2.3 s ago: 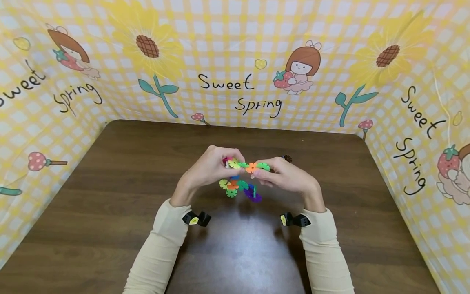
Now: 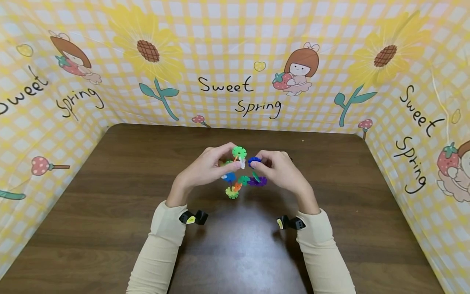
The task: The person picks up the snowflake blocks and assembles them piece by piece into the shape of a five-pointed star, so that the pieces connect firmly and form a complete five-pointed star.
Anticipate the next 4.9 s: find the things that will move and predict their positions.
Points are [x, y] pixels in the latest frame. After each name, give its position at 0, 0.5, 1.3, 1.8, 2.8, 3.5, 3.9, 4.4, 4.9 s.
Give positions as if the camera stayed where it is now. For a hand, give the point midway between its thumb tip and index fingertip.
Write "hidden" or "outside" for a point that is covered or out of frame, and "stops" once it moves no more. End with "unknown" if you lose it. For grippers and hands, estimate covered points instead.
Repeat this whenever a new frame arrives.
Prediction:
dark blue snowflake block: [254, 162] [250, 165] [250, 162] [247, 167] [243, 169] [242, 169] [241, 168] [239, 162] [239, 162]
joined light blue and brown snowflake blocks: [288, 158] [288, 158] [288, 158] [284, 158] [279, 158] [269, 154] [258, 153] [253, 159] [252, 160]
left hand: [233, 162] [233, 158] [236, 157] [238, 168] [232, 171] [232, 173] [231, 170] [231, 166] [231, 165]
right hand: [245, 167] [241, 170] [239, 166] [242, 164] [269, 156] [264, 148] [253, 150] [252, 157] [250, 159]

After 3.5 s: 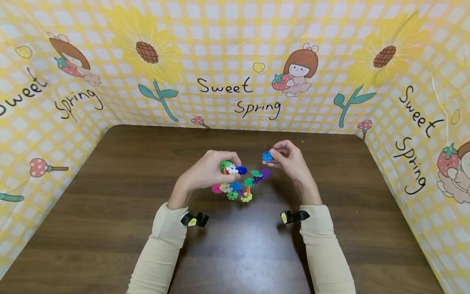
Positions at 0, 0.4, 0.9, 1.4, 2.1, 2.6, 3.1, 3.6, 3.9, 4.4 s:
dark blue snowflake block: [242, 170] [240, 169] [238, 163] [239, 163] [237, 168] [231, 170] [223, 166] stops
joined light blue and brown snowflake blocks: [269, 155] [258, 154] [252, 160] [251, 161] [247, 161] [242, 163] [234, 158] stops
light green snowflake block: [232, 195] [232, 195] [232, 195] [232, 195] [232, 195] [232, 195] [232, 195] [235, 197] [244, 191] [262, 158]
left hand: [232, 174] [230, 171] [230, 167] [231, 167] [235, 169] [233, 173] [226, 167] [223, 166] [227, 164] [229, 162]
right hand: [263, 149] [253, 151] [251, 158] [249, 160] [244, 159] [241, 159] [238, 175] [226, 194] [237, 186] [255, 161]

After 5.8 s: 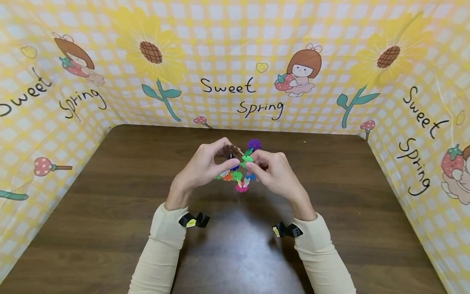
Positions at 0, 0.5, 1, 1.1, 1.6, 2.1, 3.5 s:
dark blue snowflake block: [234, 167] [232, 168] [229, 170] [230, 171] [223, 162] [220, 157] [235, 153]
joined light blue and brown snowflake blocks: [233, 152] [237, 159] [233, 164] [233, 163] [226, 154] [222, 151] [238, 141]
light green snowflake block: [247, 161] [251, 168] [247, 171] [245, 173] [242, 161] [238, 156] [252, 150]
left hand: [230, 159] [235, 163] [236, 169] [235, 171] [229, 160] [226, 157] [225, 152]
right hand: [239, 167] [249, 150] [251, 154] [252, 153] [250, 156] [246, 153] [257, 147]

